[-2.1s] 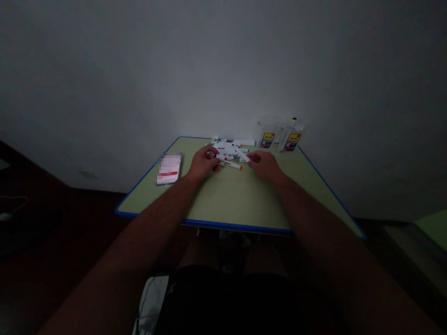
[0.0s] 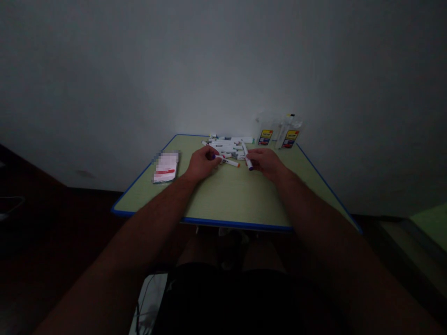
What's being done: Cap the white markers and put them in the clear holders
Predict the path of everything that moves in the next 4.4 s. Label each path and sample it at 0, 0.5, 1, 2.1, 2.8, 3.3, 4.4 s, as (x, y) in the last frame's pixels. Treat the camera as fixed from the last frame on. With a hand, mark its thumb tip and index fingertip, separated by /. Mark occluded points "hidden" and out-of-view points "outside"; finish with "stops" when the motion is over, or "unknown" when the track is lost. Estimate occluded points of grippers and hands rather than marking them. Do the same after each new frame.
white marker with purple ends: (247, 157) (247, 157) (247, 158) (250, 156) (250, 156) (246, 155) (236, 159)

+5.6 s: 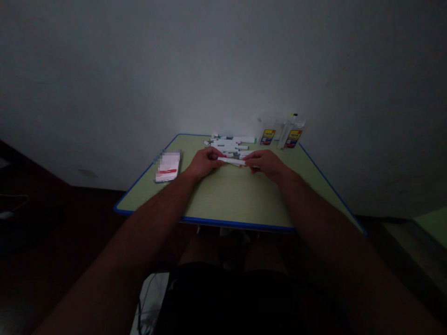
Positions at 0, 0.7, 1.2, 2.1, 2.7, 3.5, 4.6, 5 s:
right hand: (244, 164)/(242, 161) (244, 160)/(245, 157) (244, 159)/(249, 154) stops

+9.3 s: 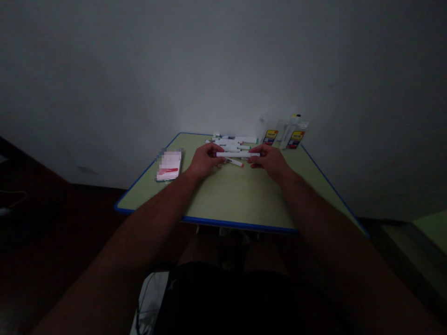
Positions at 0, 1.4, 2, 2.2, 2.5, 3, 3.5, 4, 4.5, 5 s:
left hand: (225, 161)/(222, 153) (226, 162)/(221, 154) (225, 161)/(221, 154) (225, 161)/(221, 153) (225, 161)/(221, 154) (225, 161)/(222, 154) (225, 160)/(223, 153) (226, 160)/(224, 154) (225, 159)/(224, 153) (220, 148)/(226, 150)

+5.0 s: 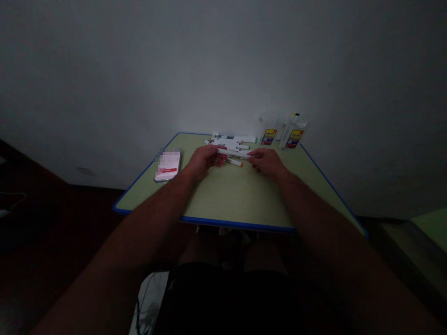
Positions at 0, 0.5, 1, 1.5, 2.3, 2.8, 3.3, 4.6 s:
right hand: (247, 159)/(246, 156) (246, 159)/(247, 157) (241, 161)/(245, 160) (244, 160)/(245, 159) (245, 159)/(246, 158) (246, 158)/(246, 158) (246, 159)/(245, 155) (238, 157)/(239, 150)

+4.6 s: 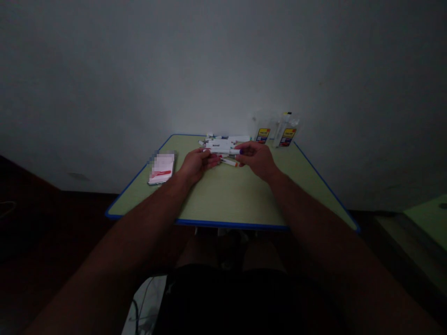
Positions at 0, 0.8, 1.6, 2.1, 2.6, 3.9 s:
white marker with purple ends: (223, 151) (219, 151) (217, 154) (227, 158) (231, 155) (241, 142)
left hand: (210, 152)/(213, 148) (216, 154)/(215, 148) (219, 153)/(215, 151) (224, 164)/(225, 158) (222, 162)/(223, 158) (219, 158)/(221, 152)
right hand: (232, 157)/(234, 150) (237, 160)/(235, 157) (235, 159)/(235, 159) (235, 155)/(235, 151) (240, 150)/(244, 148) (257, 129)/(260, 133)

